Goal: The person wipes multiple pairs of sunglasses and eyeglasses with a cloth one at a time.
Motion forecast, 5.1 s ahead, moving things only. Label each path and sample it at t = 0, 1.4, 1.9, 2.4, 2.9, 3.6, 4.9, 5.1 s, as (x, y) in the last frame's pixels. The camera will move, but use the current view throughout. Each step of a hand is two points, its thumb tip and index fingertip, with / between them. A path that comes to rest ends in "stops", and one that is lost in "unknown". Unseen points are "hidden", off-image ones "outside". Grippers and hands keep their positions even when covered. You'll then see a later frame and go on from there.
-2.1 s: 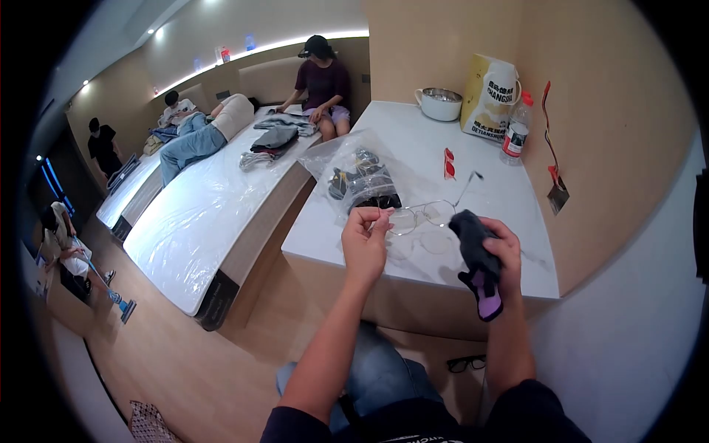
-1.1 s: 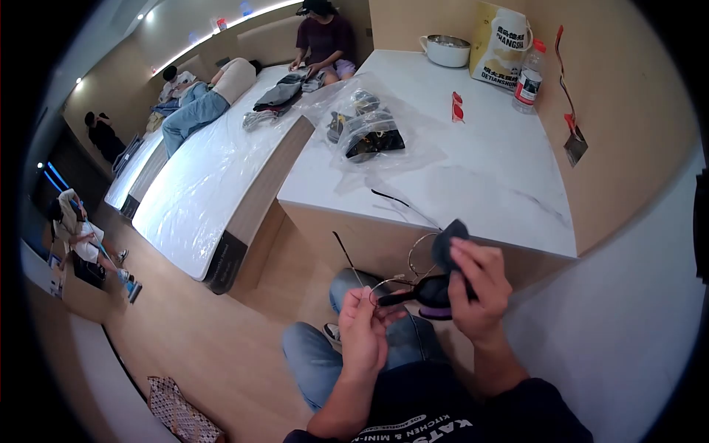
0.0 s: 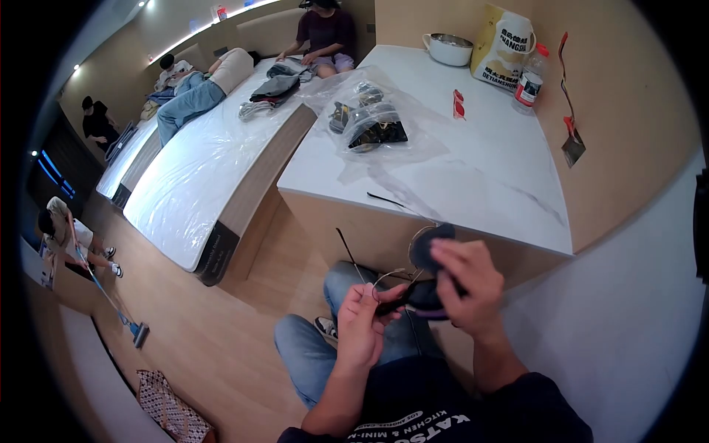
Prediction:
clear wire-frame eyeglasses: (407, 271) (404, 261) (416, 257) (407, 250) (418, 250) (432, 237) (427, 239) (438, 237)
dark gray and purple cloth: (430, 272) (419, 296) (416, 296) (422, 289) (412, 297) (445, 276) (530, 207) (535, 205)
left hand: (366, 287)/(376, 294) (372, 294)/(375, 297) (377, 289)/(380, 294) (376, 288)/(385, 291) (393, 283)/(396, 284) (405, 276)/(410, 275) (391, 271)/(399, 273) (394, 265)/(397, 266)
right hand: (443, 270)/(436, 251) (431, 296)/(417, 280) (431, 295)/(417, 279) (433, 290)/(423, 271) (431, 299)/(419, 283) (451, 276)/(451, 254) (545, 193)/(549, 181) (543, 190)/(556, 176)

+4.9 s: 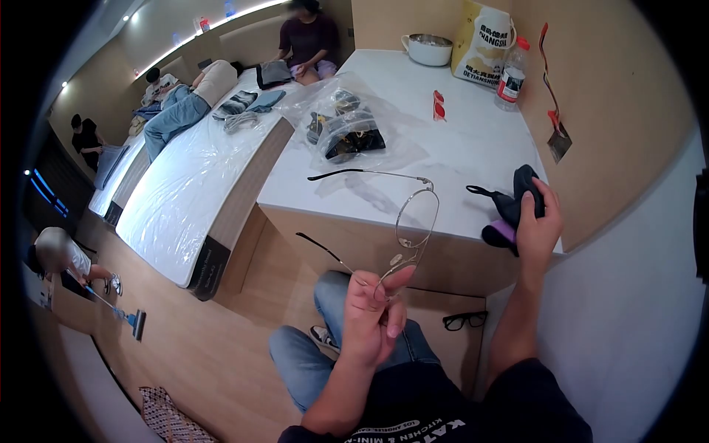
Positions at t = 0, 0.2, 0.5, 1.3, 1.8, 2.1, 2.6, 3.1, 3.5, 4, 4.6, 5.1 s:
clear wire-frame eyeglasses: (404, 250) (416, 248) (454, 204) (437, 197) (433, 199) (451, 156) (403, 136) (391, 141) stops
red-lens sunglasses: (439, 105) (439, 105) (439, 105) (439, 105) (439, 105) (439, 105) (439, 105) (439, 105) (439, 105) (434, 100) (457, 130) (448, 161)
left hand: (368, 286)/(377, 287) (372, 279)/(375, 280) (402, 220)/(405, 225) (392, 183)/(395, 187) (397, 185)/(398, 184) (382, 165)/(384, 175) (390, 173)/(374, 155) (391, 175)/(383, 171) (395, 176)/(386, 168) (396, 175)/(388, 172) (391, 166)/(388, 158) (407, 162)/(410, 157)
right hand: (530, 192)/(534, 180) (527, 191)/(540, 175) (493, 187)/(469, 172) (474, 186)/(465, 182) (475, 194)/(478, 195) (481, 176)/(485, 185) (417, 135)/(420, 145) (433, 126)/(427, 126) (423, 114)/(428, 96) (435, 112)/(436, 104) (459, 132)/(454, 122) (454, 160)/(448, 158)

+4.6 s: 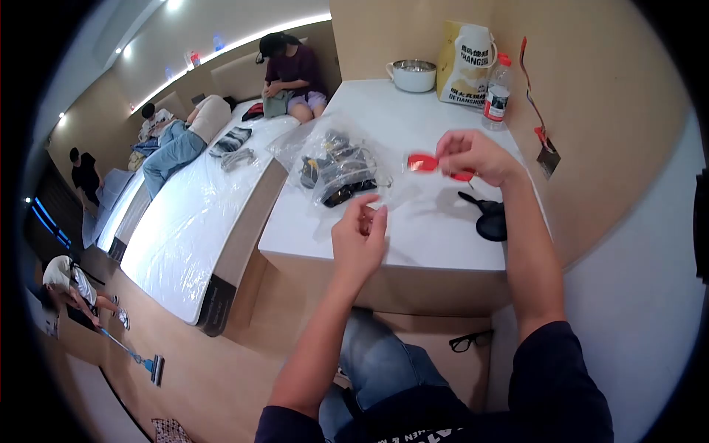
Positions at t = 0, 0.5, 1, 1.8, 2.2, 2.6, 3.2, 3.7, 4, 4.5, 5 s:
dark gray and purple cloth: (491, 219) (491, 219) (491, 219) (491, 219) (491, 219) (491, 219) (463, 225) (405, 246) (399, 286) (411, 273) (415, 247)
red-lens sunglasses: (442, 167) (435, 199) (407, 189) (413, 184) (407, 180) (395, 210) (394, 217) (384, 223) (388, 216) (392, 222) (392, 220)
left hand: (382, 209)/(378, 200) (397, 204)/(398, 199) (369, 190)/(367, 194) (378, 194)/(377, 197) (373, 200)/(375, 205) (360, 201)/(363, 202) (369, 203)/(368, 206) (360, 216)/(363, 210) (356, 215)/(360, 206) (355, 207)/(362, 206) (356, 207)/(362, 207)
right hand: (445, 167)/(440, 158) (442, 197)/(436, 195) (436, 182)/(436, 182) (428, 168)/(431, 172) (433, 130)/(431, 141) (451, 190)/(461, 172) (492, 218)/(499, 202) (456, 234)/(457, 212) (439, 265)/(431, 230) (443, 248)/(453, 191) (440, 244)/(455, 210)

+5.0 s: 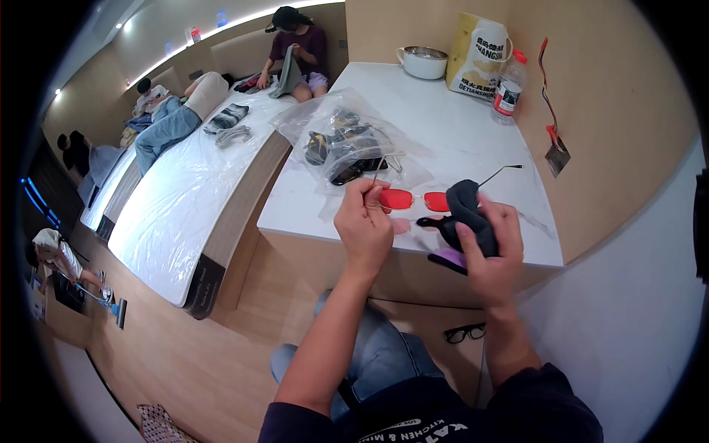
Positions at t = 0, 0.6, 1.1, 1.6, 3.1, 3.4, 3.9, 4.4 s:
dark gray and purple cloth: (465, 225) (435, 229) (439, 227) (452, 216) (451, 214) (446, 219) (446, 218) (412, 226)
right hand: (460, 229)/(479, 195) (437, 231)/(440, 210) (442, 229)/(442, 209) (448, 221)/(452, 201) (450, 213)/(457, 196) (446, 217)/(450, 199) (448, 217)/(452, 199) (406, 231)/(408, 210)

